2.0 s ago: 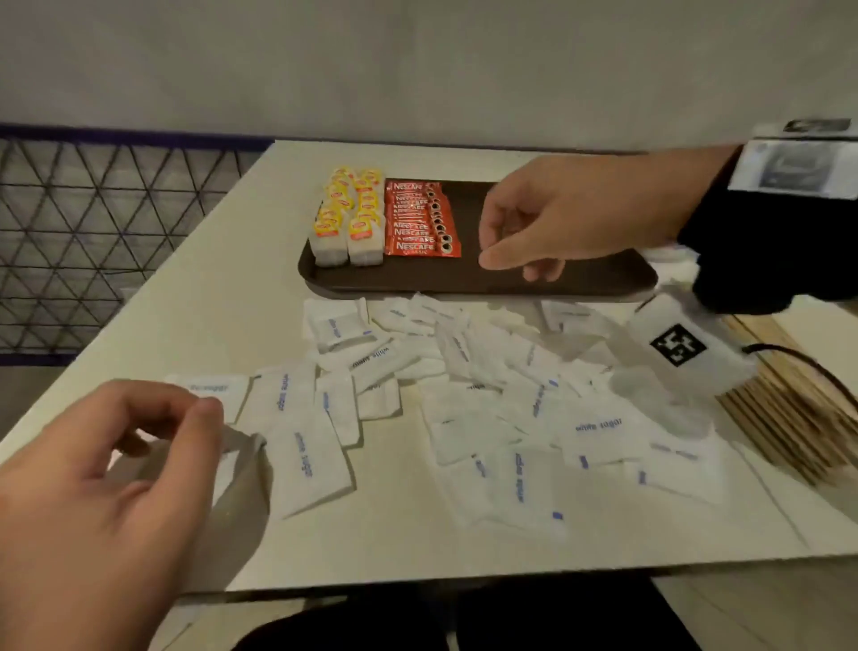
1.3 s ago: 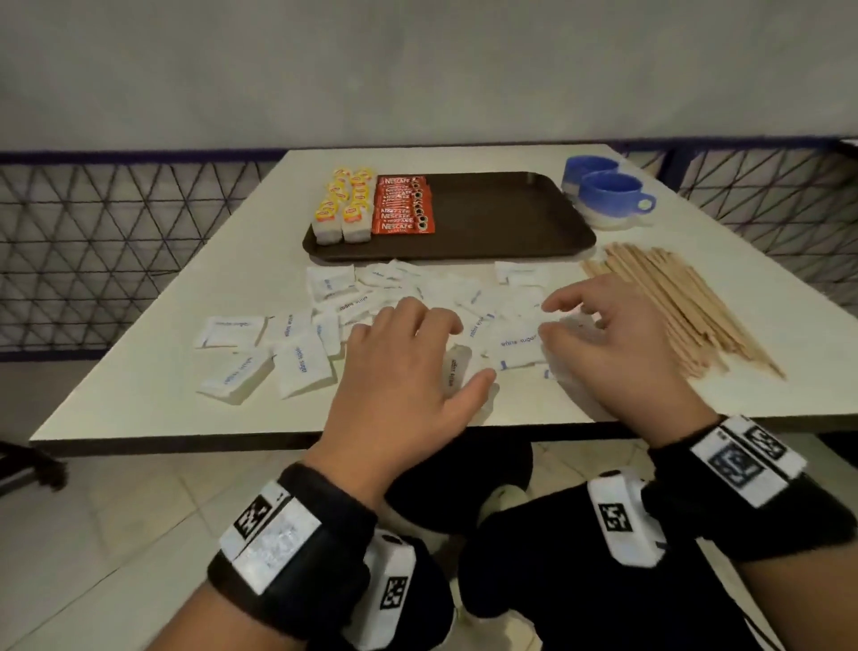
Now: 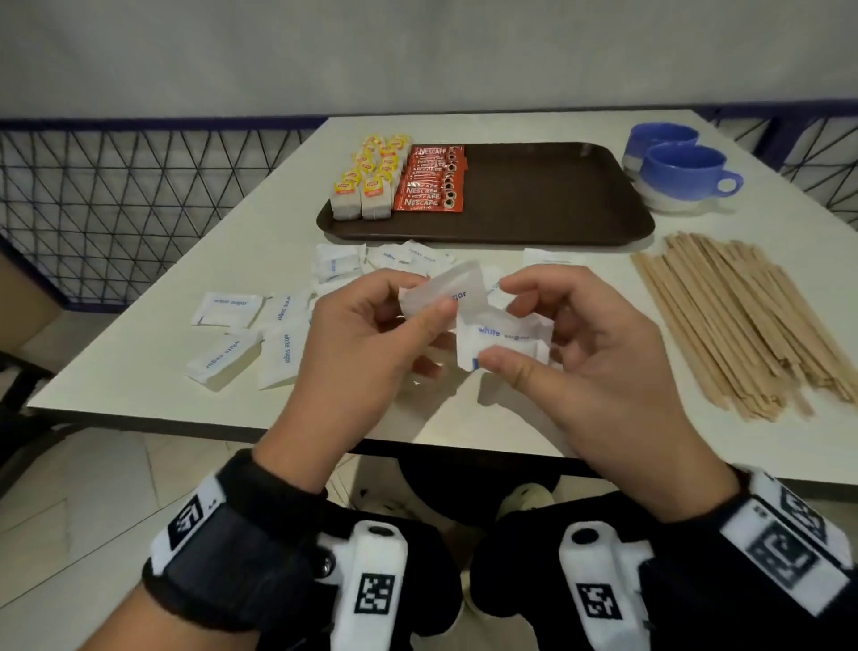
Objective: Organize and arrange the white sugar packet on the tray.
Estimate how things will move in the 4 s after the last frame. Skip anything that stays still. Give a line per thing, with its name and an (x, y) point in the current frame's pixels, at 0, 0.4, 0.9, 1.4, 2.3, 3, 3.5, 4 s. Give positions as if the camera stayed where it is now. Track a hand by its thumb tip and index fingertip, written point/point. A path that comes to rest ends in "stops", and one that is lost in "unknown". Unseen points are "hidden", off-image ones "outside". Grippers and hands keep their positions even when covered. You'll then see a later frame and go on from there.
bunch of white sugar packets: (488, 326) (488, 330) (478, 318) (490, 315) (486, 313) (486, 325) (502, 165) hidden
left hand: (446, 306)/(443, 304) (472, 331)/(475, 351) (463, 338)/(463, 292) (469, 342)/(460, 283) (462, 328)/(450, 269) (443, 312)/(453, 313) (329, 301)/(345, 295) unknown
right hand: (484, 363)/(500, 291) (467, 357)/(489, 285) (487, 331)/(499, 286) (494, 322)/(493, 282) (479, 315)/(480, 270) (479, 320)/(472, 325) (511, 163)/(517, 170) unknown

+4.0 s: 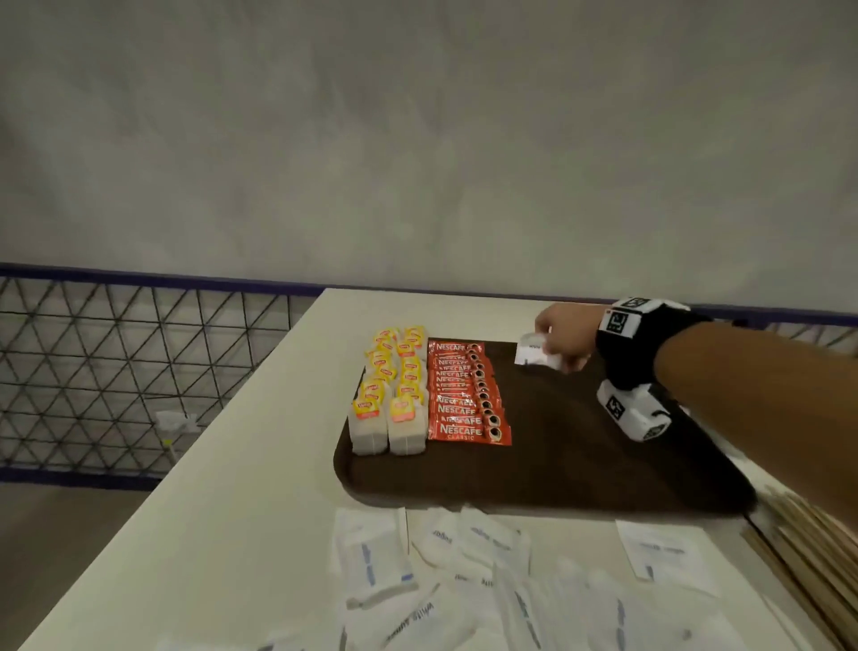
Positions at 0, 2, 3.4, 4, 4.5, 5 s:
bunch of white sugar packets: hidden hidden outside outside (675, 646) hidden

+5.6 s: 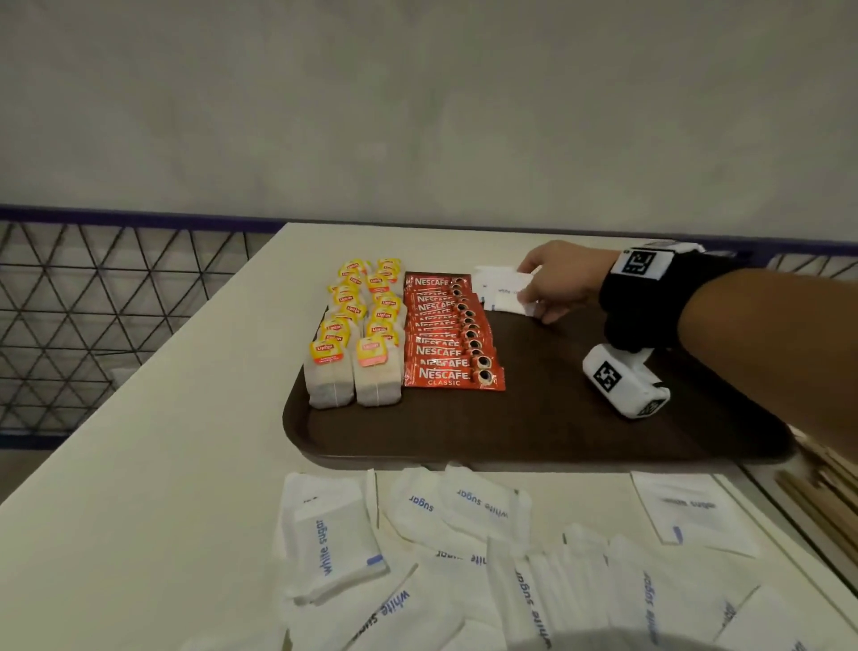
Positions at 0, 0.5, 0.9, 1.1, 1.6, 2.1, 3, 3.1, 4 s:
bunch of white sugar packets: hidden hidden (728, 646) (728, 646) (637, 532) (615, 526) (540, 534) (550, 548) (544, 530)

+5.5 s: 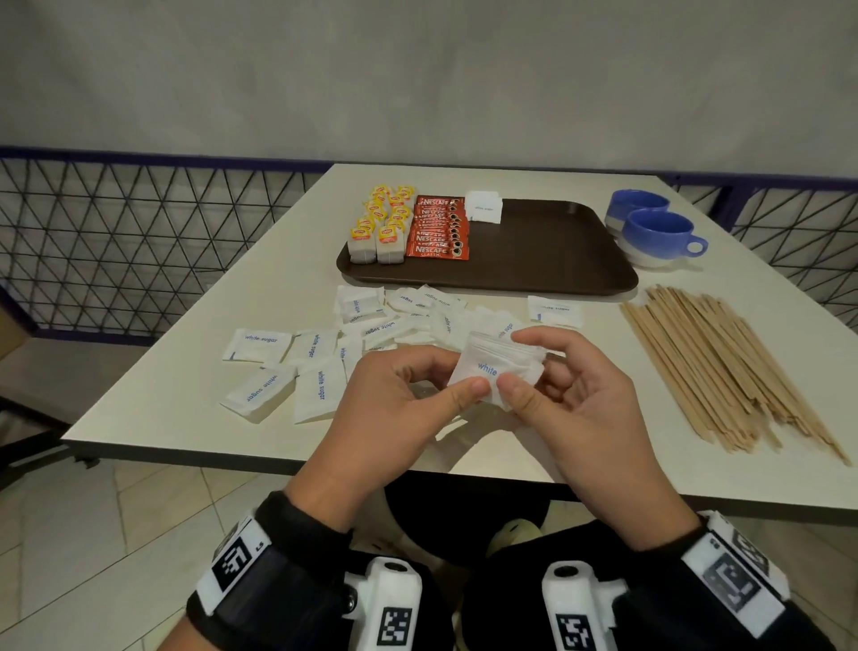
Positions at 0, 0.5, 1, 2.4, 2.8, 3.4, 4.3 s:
bunch of white sugar packets: (496, 368) (513, 241) hidden hidden hidden (488, 213) (488, 213)
left hand: (480, 384)/(482, 375) (422, 365)/(416, 329) unknown
right hand: (506, 383)/(516, 342) (517, 243)/(516, 223) unknown

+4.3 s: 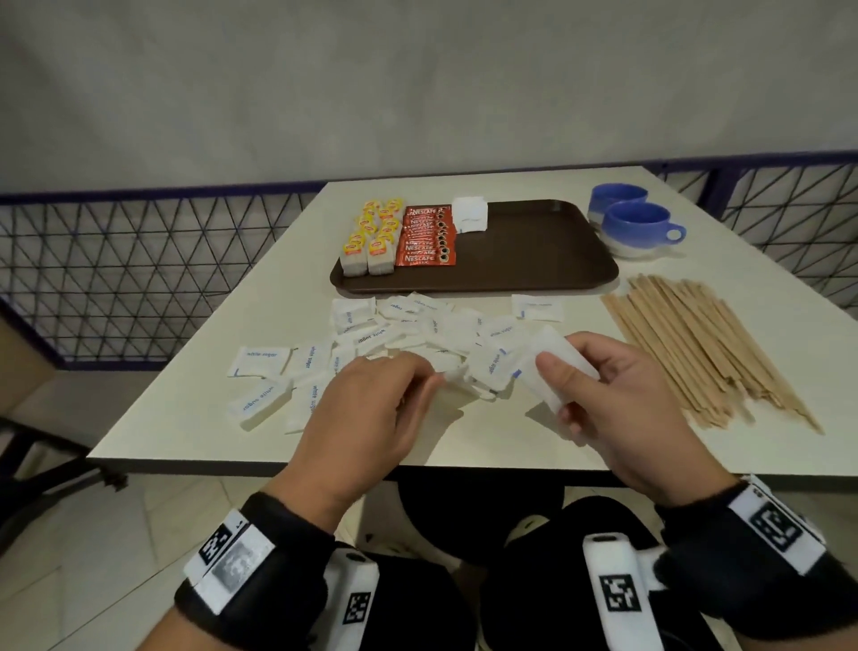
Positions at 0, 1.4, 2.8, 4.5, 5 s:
bunch of white sugar packets: (556, 366) (513, 385) (503, 367) hidden hidden
left hand: (440, 381)/(430, 390) (501, 379)/(481, 330) (480, 376)/(481, 343) unknown
right hand: (543, 360)/(541, 373) (499, 379)/(519, 371) (515, 387)/(516, 337) unknown

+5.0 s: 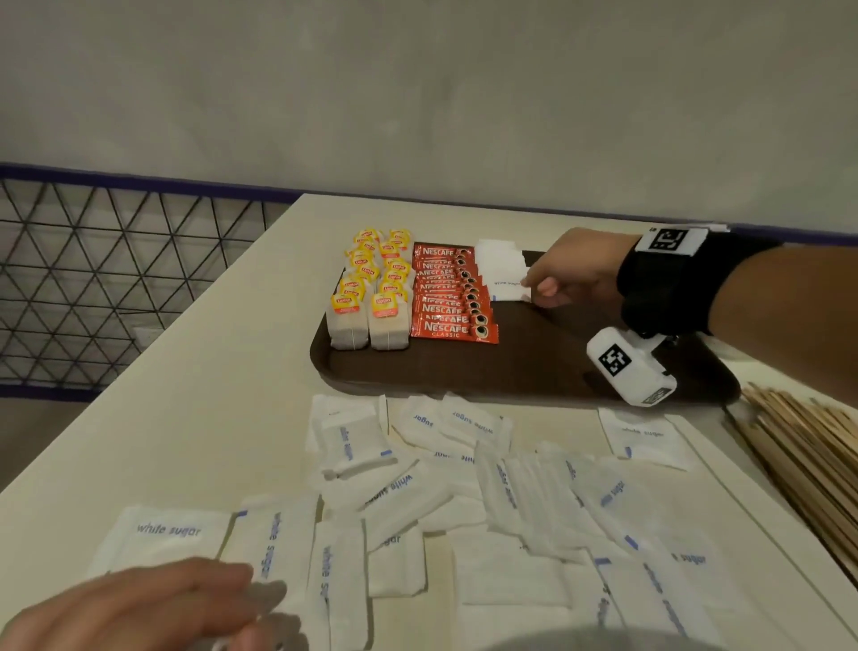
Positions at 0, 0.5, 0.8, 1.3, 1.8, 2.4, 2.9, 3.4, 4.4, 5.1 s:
bunch of white sugar packets: (643, 597) (643, 597) outside outside outside outside outside outside outside (610, 254)

